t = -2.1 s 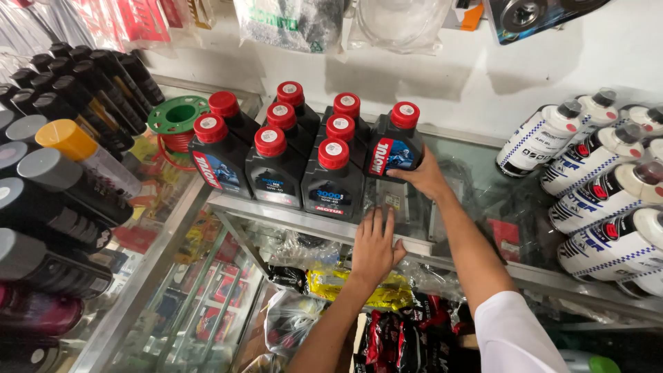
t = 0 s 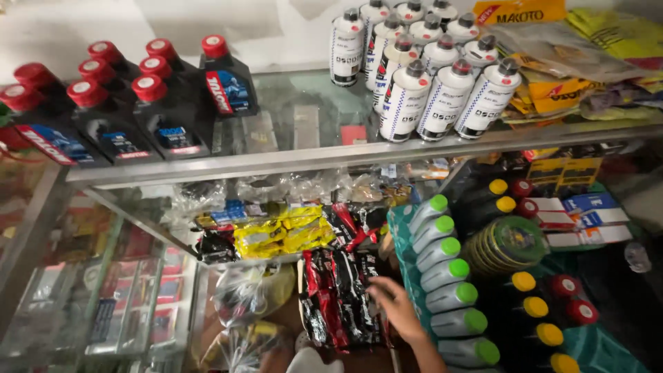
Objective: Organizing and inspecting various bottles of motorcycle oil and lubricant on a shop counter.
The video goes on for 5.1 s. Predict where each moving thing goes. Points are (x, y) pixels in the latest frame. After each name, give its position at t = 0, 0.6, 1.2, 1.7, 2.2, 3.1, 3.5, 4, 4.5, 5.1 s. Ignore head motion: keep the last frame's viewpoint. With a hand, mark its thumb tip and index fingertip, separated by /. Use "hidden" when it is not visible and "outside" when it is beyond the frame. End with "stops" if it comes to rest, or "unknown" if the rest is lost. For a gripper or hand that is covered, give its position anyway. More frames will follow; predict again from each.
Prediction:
white scooter oil bottle with checkered stripe: (347, 48) (347, 48) (347, 48) (347, 48) (347, 48) (330, 49) (323, 63) (330, 74) (324, 95) (358, 155)
small dark gray wiping cloth: hidden (357, 262) (387, 170) (412, 170) (322, 71) hidden hidden (273, 122) hidden hidden
right hand: (371, 293)/(368, 281) (364, 248)/(352, 246) (399, 159)/(395, 158) (395, 169)/(398, 165) (312, 81)/(321, 62) (314, 32)/(340, 4) (307, 48)/(329, 20) (312, 62)/(344, 35) (320, 96)/(349, 77) (378, 151)/(412, 119)

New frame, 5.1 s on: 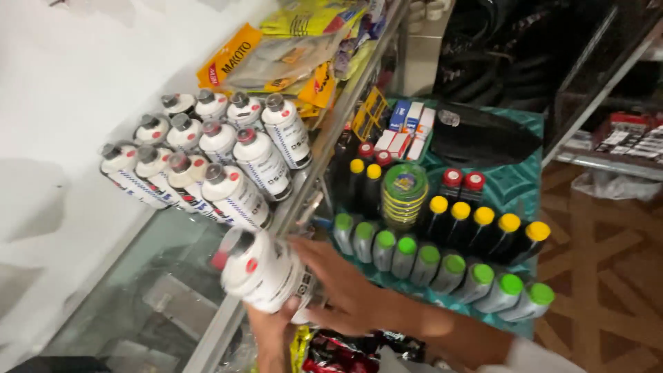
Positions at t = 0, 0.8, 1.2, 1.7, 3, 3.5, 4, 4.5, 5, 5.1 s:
white scooter oil bottle with checkered stripe: (267, 275) (403, 241) (388, 237) (376, 244) (337, 263) (324, 282) (283, 298) (307, 308) (327, 272) (326, 274)
small dark gray wiping cloth: hidden (435, 227) (414, 210) (388, 203) hidden hidden hidden hidden (318, 212) (298, 238)
left hand: (303, 305)/(264, 266) (406, 266)/(402, 221) (398, 260)/(381, 210) (382, 265)/(369, 225) (326, 283)/(311, 252) (307, 326)/(271, 276) (282, 331)/(255, 279) (308, 336)/(285, 300) (323, 291)/(308, 264) (320, 286)/(308, 265)
right hand: (306, 311)/(292, 248) (445, 250)/(449, 198) (412, 204)/(397, 183) (383, 266)/(384, 186) (347, 342)/(357, 262) (355, 281)/(334, 271) (274, 353)/(277, 263) (317, 344)/(300, 259) (340, 288)/(313, 221) (339, 310)/(304, 246)

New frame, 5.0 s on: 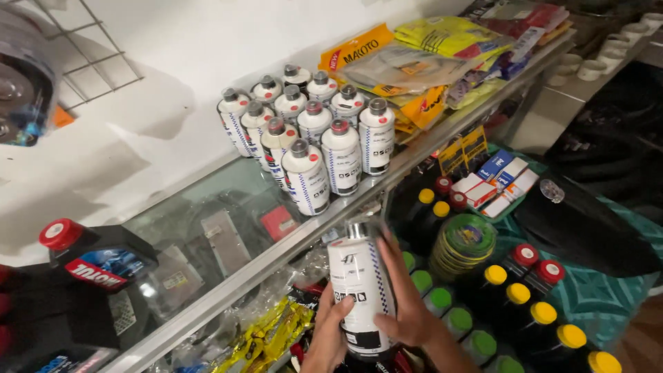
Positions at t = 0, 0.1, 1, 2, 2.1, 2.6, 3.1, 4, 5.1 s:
white scooter oil bottle with checkered stripe: (362, 290) (360, 292) (336, 281) (302, 279) (295, 277) (283, 287) (241, 286) (272, 258) (258, 278)
small dark gray wiping cloth: (385, 236) (356, 248) (358, 265) (309, 253) (284, 243) (277, 225) (247, 237) hidden hidden
left hand: (350, 306)/(348, 273) (350, 300)/(347, 273) (338, 298)/(327, 253) (315, 289)/(298, 240) (308, 283)/(291, 243) (291, 309)/(294, 259) (244, 316)/(235, 260) (261, 288)/(221, 235) (253, 287)/(256, 250)
right hand: (371, 315)/(377, 241) (360, 334)/(357, 259) (343, 307)/(365, 241) (304, 297)/(316, 229) (282, 322)/(284, 259) (272, 324)/(282, 235) (253, 343)/(243, 261) (277, 322)/(318, 260) (257, 338)/(282, 254)

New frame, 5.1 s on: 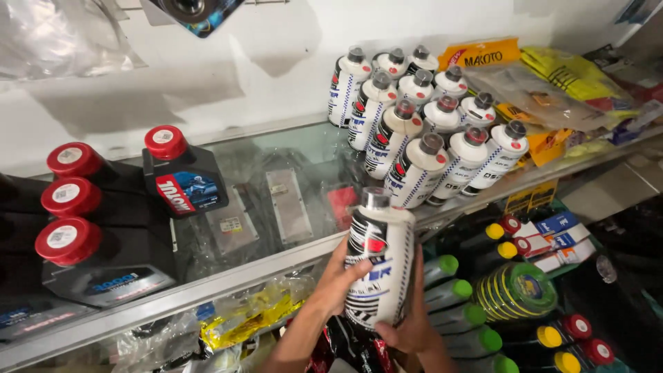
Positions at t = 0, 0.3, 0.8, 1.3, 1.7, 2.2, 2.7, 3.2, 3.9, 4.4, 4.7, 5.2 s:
white scooter oil bottle with checkered stripe: (377, 261) (378, 259) (381, 265) (358, 235) (366, 252) (372, 280) (379, 291) (391, 326) (358, 301) (340, 317) (320, 304) (319, 294)
small dark gray wiping cloth: hidden hidden (398, 197) (390, 260) (384, 306) (388, 231) (365, 262) (391, 265) (362, 283) (328, 280) (340, 273) (346, 252)
left hand: (370, 268)/(365, 229) (370, 268)/(366, 232) (379, 273)/(380, 243) (373, 267)/(351, 206) (378, 289)/(363, 220) (381, 320)/(372, 245) (387, 322)/(367, 254) outside/(390, 289) (365, 335)/(357, 267) (330, 355)/(355, 292) (321, 342)/(340, 276) (314, 333)/(337, 267)
right hand: (376, 323)/(414, 247) (382, 298)/(414, 232) (399, 274)/(409, 205) (386, 291)/(376, 261) (400, 301)/(380, 275) (390, 286)/(382, 237) (354, 334)/(365, 284) (435, 328)/(414, 265) (353, 329)/(352, 291) (345, 331)/(340, 287) (341, 310)/(341, 267) (328, 322)/(349, 278)

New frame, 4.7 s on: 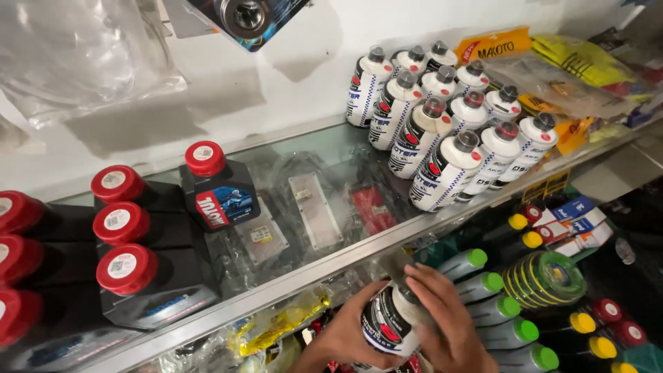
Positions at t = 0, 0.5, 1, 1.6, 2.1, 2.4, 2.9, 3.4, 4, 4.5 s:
white scooter oil bottle with checkered stripe: (393, 323) (389, 312) (367, 249) (333, 144) (332, 109) (336, 105) (341, 105) (344, 111) stops
white scooter oil bottle with checkered stripe: (445, 172) (445, 172) (445, 172) (445, 172) (445, 172) (445, 172) (445, 172) (445, 172) (449, 173) (421, 263)
small dark gray wiping cloth: (406, 288) (406, 265) (395, 297) (366, 190) (349, 144) (350, 137) (351, 137) (368, 162) (422, 205) (490, 259)
left hand: (394, 360)/(397, 289) (384, 351)/(393, 280) (389, 286)/(360, 220) (363, 161)/(313, 123) (359, 118)/(315, 89) (360, 111)/(319, 81) (365, 114)/(324, 82) (384, 160)/(373, 151) (434, 241)/(409, 201) (434, 291)/(420, 239)
right hand: (413, 327)/(407, 282) (397, 339)/(414, 292) (379, 303)/(377, 259) (349, 206)/(368, 169) (336, 149)/(350, 125) (337, 139)/(352, 119) (344, 143)/(355, 126) (437, 162)/(509, 145) (442, 179)/(491, 159) (455, 272)/(490, 235)

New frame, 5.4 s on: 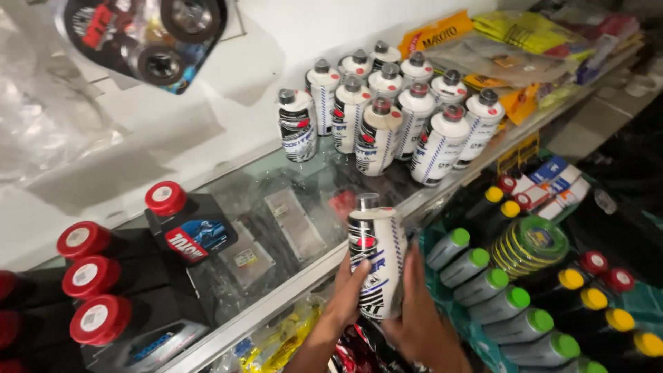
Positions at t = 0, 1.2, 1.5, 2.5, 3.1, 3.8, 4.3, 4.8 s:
white scooter oil bottle with checkered stripe: (375, 257) (426, 249) (423, 256) (440, 263) (457, 269) (445, 274) (432, 273) hidden
small dark gray wiping cloth: hidden (492, 209) (490, 218) (483, 253) (518, 257) hidden hidden hidden
left hand: (369, 265)/(365, 243) (436, 258)/(434, 240) (420, 261)/(417, 245) (453, 271)/(444, 246) (475, 275)/(466, 247) (488, 283)/(464, 235) (478, 300)/(466, 251) unknown
right hand: (385, 310)/(407, 256) (434, 280)/(462, 218) (449, 312)/(473, 257) (480, 254)/(515, 217) (501, 280)/(523, 239) (509, 296)/(503, 244) (456, 300)/(468, 262) unknown

